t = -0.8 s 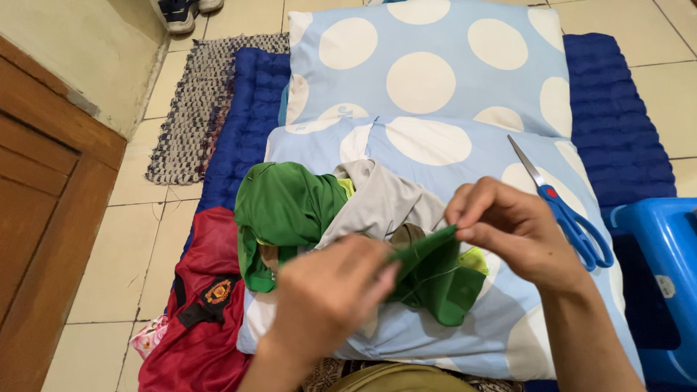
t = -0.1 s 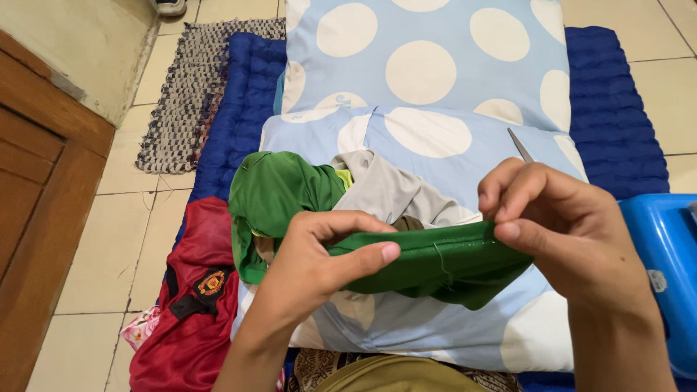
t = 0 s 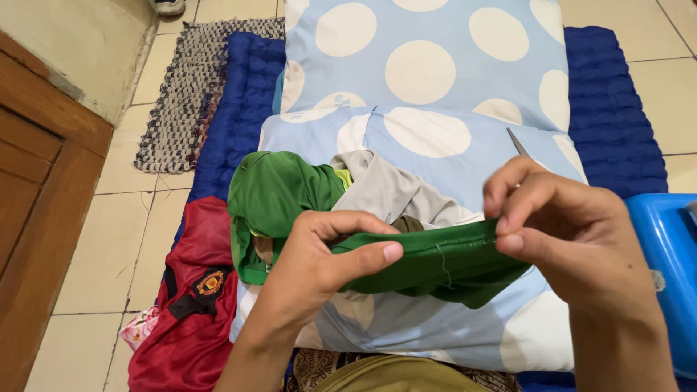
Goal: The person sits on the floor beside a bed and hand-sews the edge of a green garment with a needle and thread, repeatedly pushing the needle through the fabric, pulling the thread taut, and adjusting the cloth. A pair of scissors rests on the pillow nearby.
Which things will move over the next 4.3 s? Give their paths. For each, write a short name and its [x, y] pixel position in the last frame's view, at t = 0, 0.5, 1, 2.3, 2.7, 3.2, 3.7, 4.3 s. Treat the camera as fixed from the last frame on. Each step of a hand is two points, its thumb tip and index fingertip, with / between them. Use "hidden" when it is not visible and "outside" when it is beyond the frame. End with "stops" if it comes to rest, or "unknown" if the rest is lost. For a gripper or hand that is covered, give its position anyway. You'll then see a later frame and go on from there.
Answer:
green and grey garment: [425, 259] [422, 270] [423, 273] [429, 271] [432, 276] [436, 266] [436, 269] [431, 264]
sewing needle with thread: [489, 242] [457, 267] [451, 278] [450, 262] [454, 278] [456, 282] [458, 284] [454, 274]
left hand: [393, 254]/[396, 250] [392, 272]/[395, 276] [395, 276]/[398, 276] [413, 278]/[415, 268] [417, 277]/[419, 263] [430, 282]/[435, 269] [426, 284]/[436, 272] [429, 281]/[428, 265]
right hand: [505, 242]/[513, 238] [472, 275]/[478, 254] [471, 286]/[474, 260] [466, 269]/[471, 226] [468, 282]/[469, 262] [470, 283]/[471, 254] [471, 284]/[471, 271] [473, 282]/[473, 269]

